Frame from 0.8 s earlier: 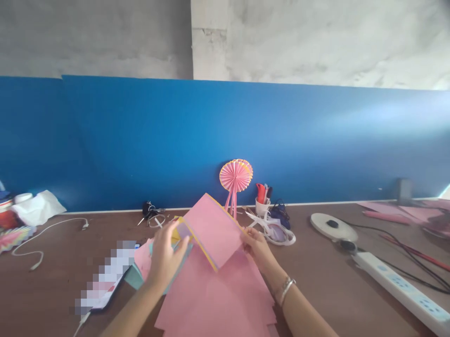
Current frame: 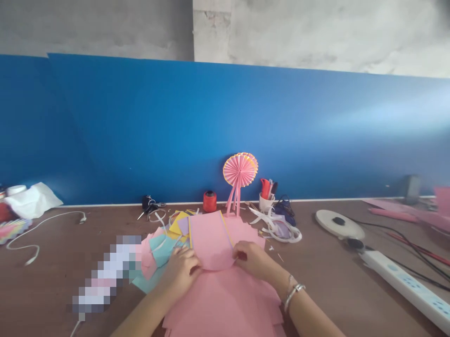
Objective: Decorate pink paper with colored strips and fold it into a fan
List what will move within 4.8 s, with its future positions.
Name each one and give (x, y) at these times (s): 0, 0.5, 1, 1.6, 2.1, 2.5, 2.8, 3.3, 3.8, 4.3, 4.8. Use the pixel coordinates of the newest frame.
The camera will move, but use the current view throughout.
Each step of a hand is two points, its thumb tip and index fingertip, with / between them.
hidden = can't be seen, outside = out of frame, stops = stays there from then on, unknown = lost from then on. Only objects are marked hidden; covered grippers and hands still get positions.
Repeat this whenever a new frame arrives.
left hand: (199, 267)/(203, 270) (193, 270)/(194, 278) (191, 269)/(193, 275) (191, 268)/(193, 273) (190, 268)/(192, 275) (192, 270)/(209, 259) (203, 274)/(223, 269) (194, 285)/(202, 282) (195, 294)/(202, 287) (193, 294)/(197, 286) (187, 273)/(195, 277)
right hand: (242, 262)/(236, 262) (240, 260)/(242, 267) (241, 266)/(239, 267) (242, 261)/(245, 264) (243, 261)/(245, 262) (244, 261)/(242, 260) (244, 260)/(240, 257) (240, 261)/(243, 254) (222, 267)/(230, 238) (240, 261)/(247, 235) (226, 267)/(229, 273)

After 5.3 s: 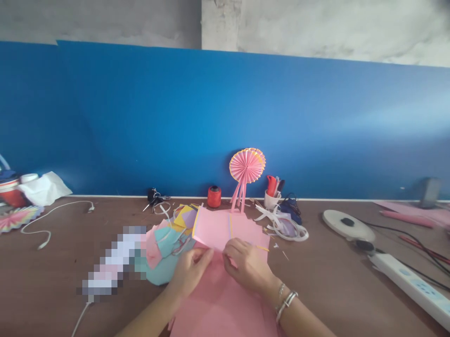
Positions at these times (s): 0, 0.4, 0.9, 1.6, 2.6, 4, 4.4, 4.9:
pink paper with yellow and purple edge strips: (212, 229) (179, 210) (213, 232) (217, 238) (221, 240) (220, 238) stops
left hand: (209, 252)/(210, 264) (186, 239)/(190, 238) (210, 256)/(214, 257) (201, 261)/(204, 270) (204, 263)/(206, 271) (199, 257)/(198, 264) (202, 261)/(223, 256) (213, 266)/(223, 263)
right hand: (229, 254)/(226, 261) (230, 255)/(223, 255) (224, 258)/(223, 261) (240, 262)/(240, 273) (252, 263)/(248, 266) (249, 257)/(249, 258) (249, 259)/(238, 253) (244, 273)/(235, 274)

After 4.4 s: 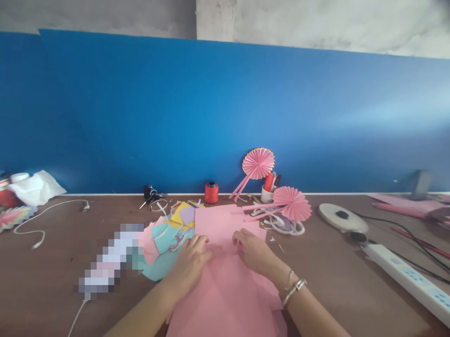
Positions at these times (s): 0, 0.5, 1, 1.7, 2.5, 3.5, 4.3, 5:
pink paper with yellow and purple edge strips: (217, 232) (216, 231) (216, 231) (216, 227) (196, 223) (212, 235) stops
left hand: (199, 256)/(220, 250) (211, 260)/(220, 257) (200, 267)/(202, 272) (196, 262)/(207, 266) (197, 251)/(206, 235) (197, 256)/(199, 260) (195, 258)/(197, 260) (207, 262)/(215, 264)
right hand: (246, 253)/(235, 248) (241, 266)/(232, 267) (246, 268)/(238, 270) (246, 248)/(241, 250) (221, 260)/(216, 251) (241, 252)/(239, 256) (241, 254)/(238, 257) (238, 262)/(226, 261)

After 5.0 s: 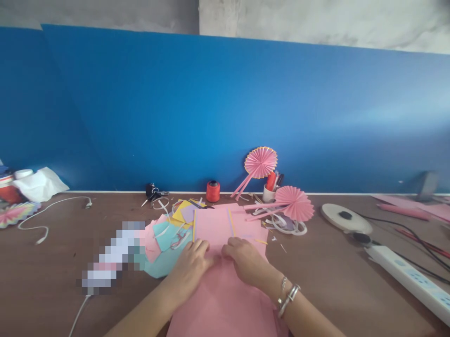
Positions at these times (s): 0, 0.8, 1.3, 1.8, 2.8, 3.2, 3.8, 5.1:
pink paper with yellow and purple edge strips: (214, 233) (214, 234) (207, 224) (208, 222) (213, 237) stops
left hand: (208, 261)/(216, 263) (182, 265)/(186, 269) (209, 247)/(210, 251) (199, 248)/(208, 237) (198, 256)/(204, 259) (198, 257)/(202, 260) (198, 256)/(202, 259) (207, 262)/(210, 265)
right hand: (240, 261)/(227, 260) (244, 262)/(236, 266) (230, 251)/(227, 256) (222, 256)/(213, 247) (239, 252)/(238, 256) (239, 253)/(238, 257) (239, 254)/(237, 257) (234, 260)/(228, 263)

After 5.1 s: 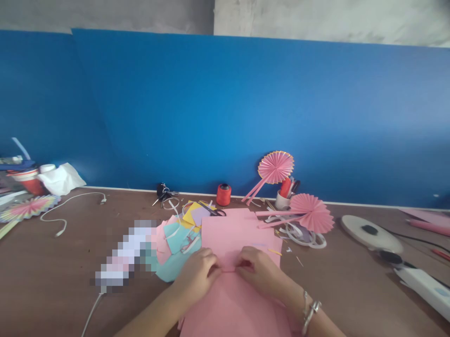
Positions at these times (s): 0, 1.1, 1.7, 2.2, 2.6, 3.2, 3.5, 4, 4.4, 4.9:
left hand: (218, 269)/(221, 273) (214, 264)/(220, 268) (210, 263)/(215, 265) (207, 261)/(211, 264) (206, 261)/(211, 263) (205, 261)/(211, 263) (206, 261)/(210, 263) (210, 260)/(218, 260) (223, 276)/(225, 273) (202, 285)/(206, 284)
right hand: (246, 270)/(240, 273) (252, 268)/(247, 271) (252, 266)/(252, 271) (253, 265)/(255, 270) (258, 267)/(254, 271) (256, 265)/(254, 270) (257, 266)/(253, 269) (258, 267)/(252, 268) (250, 276)/(238, 276) (255, 285)/(244, 286)

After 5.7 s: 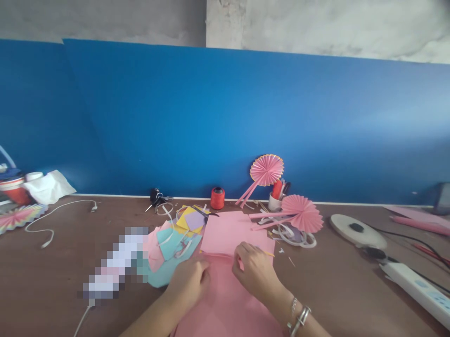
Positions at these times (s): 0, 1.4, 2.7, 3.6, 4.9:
pink paper with yellow and purple edge strips: (222, 238) (222, 232) (222, 242) (222, 242) (210, 237)
left hand: (202, 272)/(212, 273) (209, 263)/(216, 259) (204, 257)/(207, 262) (206, 259)/(211, 260) (212, 256)/(216, 266)
right hand: (245, 259)/(239, 262) (225, 270)/(219, 269) (250, 260)/(246, 262) (251, 262)/(244, 261) (235, 260)/(231, 265)

